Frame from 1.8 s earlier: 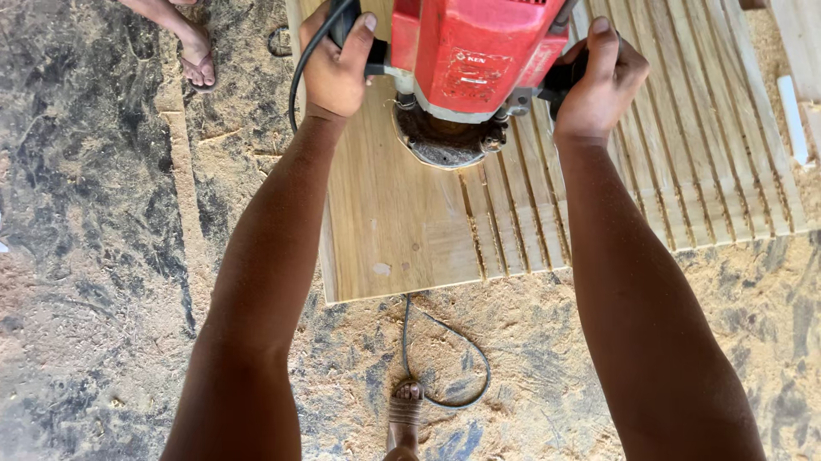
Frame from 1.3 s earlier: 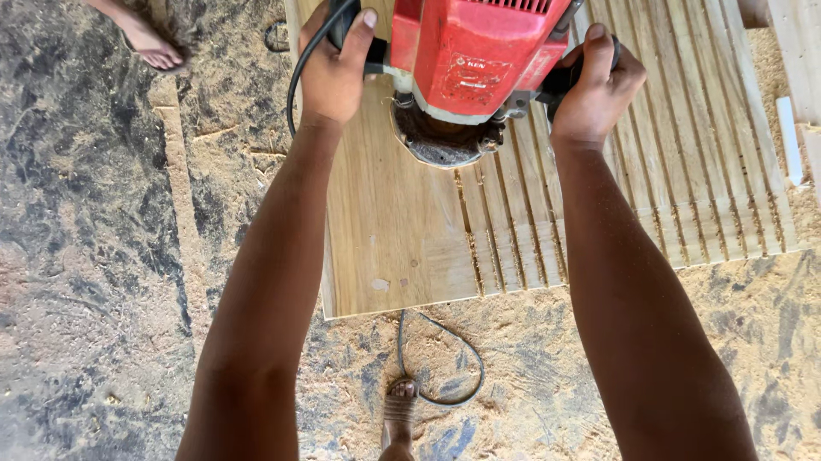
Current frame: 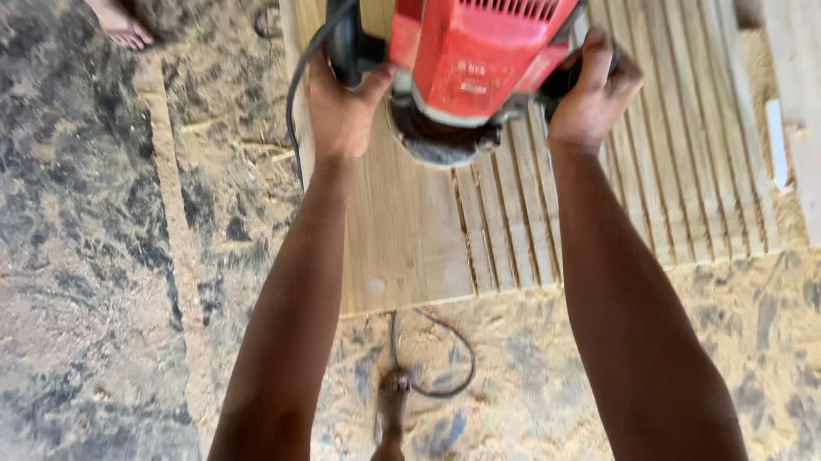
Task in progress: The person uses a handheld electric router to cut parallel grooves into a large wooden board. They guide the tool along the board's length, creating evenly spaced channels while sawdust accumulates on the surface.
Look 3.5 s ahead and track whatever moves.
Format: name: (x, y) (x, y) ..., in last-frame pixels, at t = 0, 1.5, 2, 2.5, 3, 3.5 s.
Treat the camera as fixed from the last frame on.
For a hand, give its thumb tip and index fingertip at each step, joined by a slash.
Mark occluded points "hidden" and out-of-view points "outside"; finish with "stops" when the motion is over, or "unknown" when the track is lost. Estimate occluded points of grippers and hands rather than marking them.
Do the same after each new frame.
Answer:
red electric router with black cord: (470, 72) (471, 54) (457, 48) (467, 57) (468, 72) (468, 72)
right hand: (603, 33)/(574, 73) (626, 29)/(595, 64) (625, 21)/(634, 9) (605, 28)/(579, 63) (601, 35)/(571, 81) (608, 29)/(577, 76)

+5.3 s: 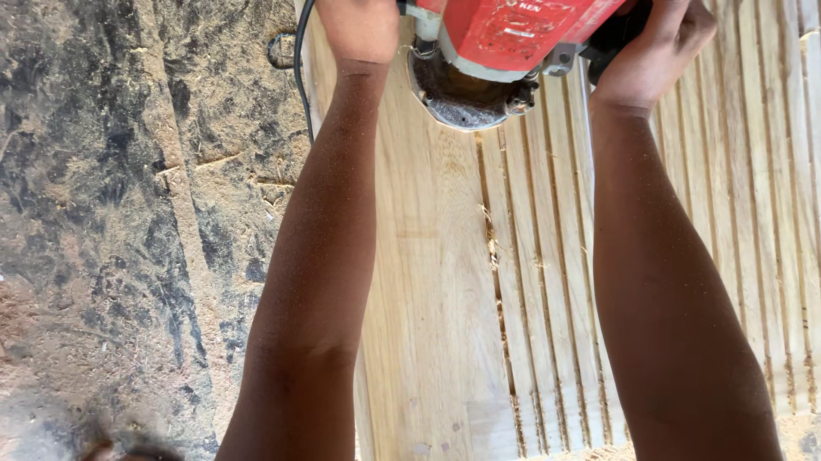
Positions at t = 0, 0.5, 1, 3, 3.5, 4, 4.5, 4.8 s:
red electric router with black cord: (511, 23) (508, 23) (507, 13) outside outside outside outside outside
right hand: outside/(666, 8) outside outside/(641, 2) outside outside outside outside outside

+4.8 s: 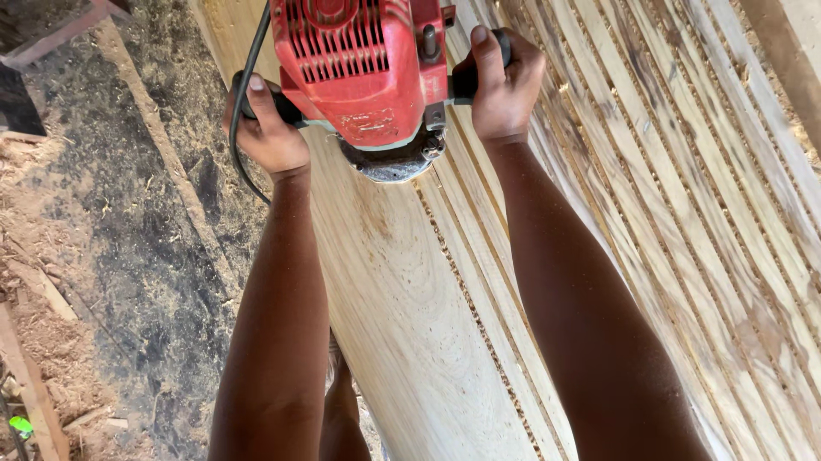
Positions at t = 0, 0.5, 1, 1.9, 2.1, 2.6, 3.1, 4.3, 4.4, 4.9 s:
red electric router with black cord: (362, 97) (368, 103) (371, 106) (373, 102) stops
right hand: (480, 29)/(475, 64) (480, 32)/(477, 67) (476, 32)/(473, 68) (481, 23)/(487, 46) (486, 21)/(491, 50) (488, 17)/(494, 35) (488, 16)/(494, 36) (472, 28)/(475, 67) (470, 27)/(472, 65) (473, 22)/(472, 58)

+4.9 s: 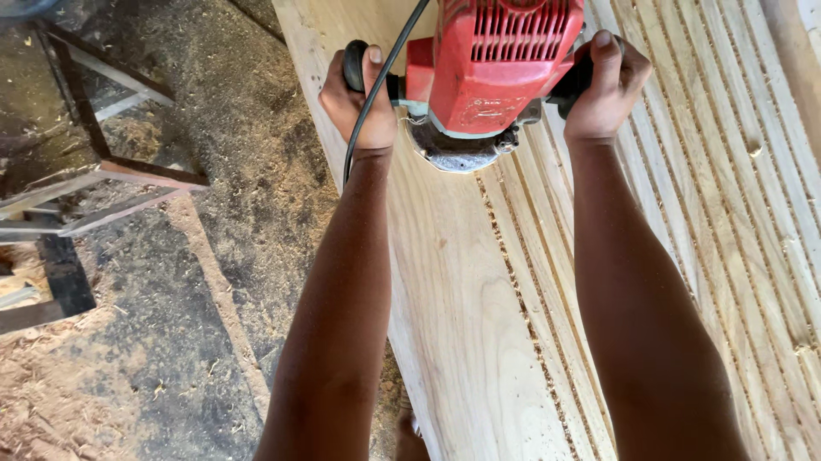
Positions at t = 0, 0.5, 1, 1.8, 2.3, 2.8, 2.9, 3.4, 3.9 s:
red electric router with black cord: (490, 92) (480, 71) (498, 70) (484, 78) (478, 81) (480, 81) (482, 83) stops
left hand: (371, 47)/(371, 68) (360, 19)/(362, 44) (381, 25)/(377, 44) (373, 26)/(372, 44) (369, 31)/(366, 46) (368, 30)/(363, 42) (373, 30)/(363, 38) (373, 38)/(363, 42) (374, 38)/(363, 39)
right hand: (610, 35)/(588, 69) (614, 11)/(604, 27) (610, 26)/(604, 31) (610, 25)/(591, 49) (603, 29)/(586, 57) (607, 30)/(594, 50) (606, 31)/(589, 61) (609, 30)/(596, 67) (621, 38)/(619, 51)

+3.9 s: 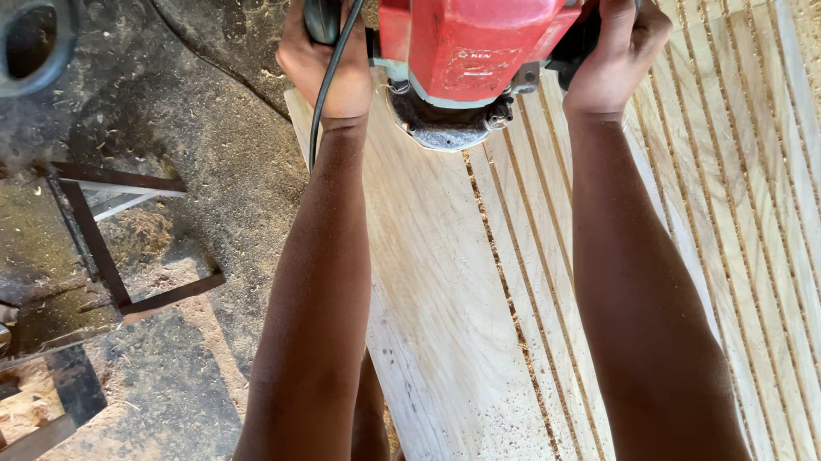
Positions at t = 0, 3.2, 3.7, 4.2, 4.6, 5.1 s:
red electric router with black cord: (475, 59) hidden hidden (468, 26) (473, 37) (476, 33)

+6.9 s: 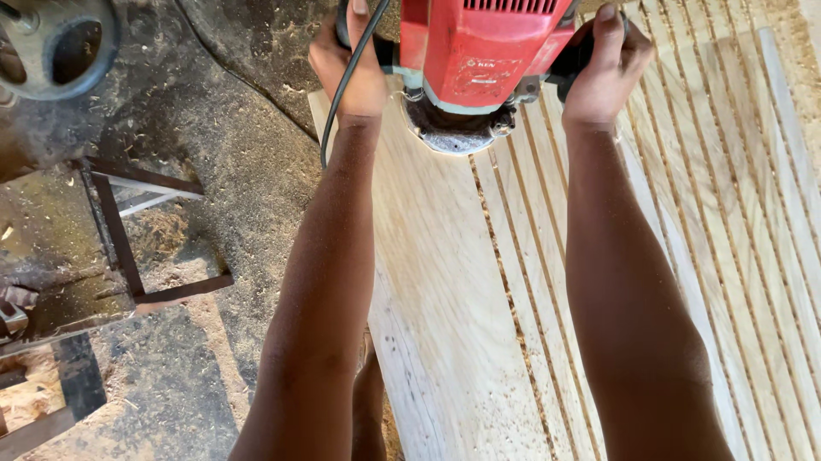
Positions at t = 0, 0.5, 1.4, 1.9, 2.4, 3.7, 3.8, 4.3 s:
red electric router with black cord: (481, 64) (480, 40) (483, 39) (485, 54) stops
left hand: (358, 1)/(366, 27) outside/(365, 21) outside/(366, 23) (361, 1)/(369, 31) (366, 10)/(373, 31) (367, 19)/(376, 40) stops
right hand: (613, 8)/(586, 53) outside/(581, 31) (602, 4)/(580, 40) (607, 11)/(581, 47) stops

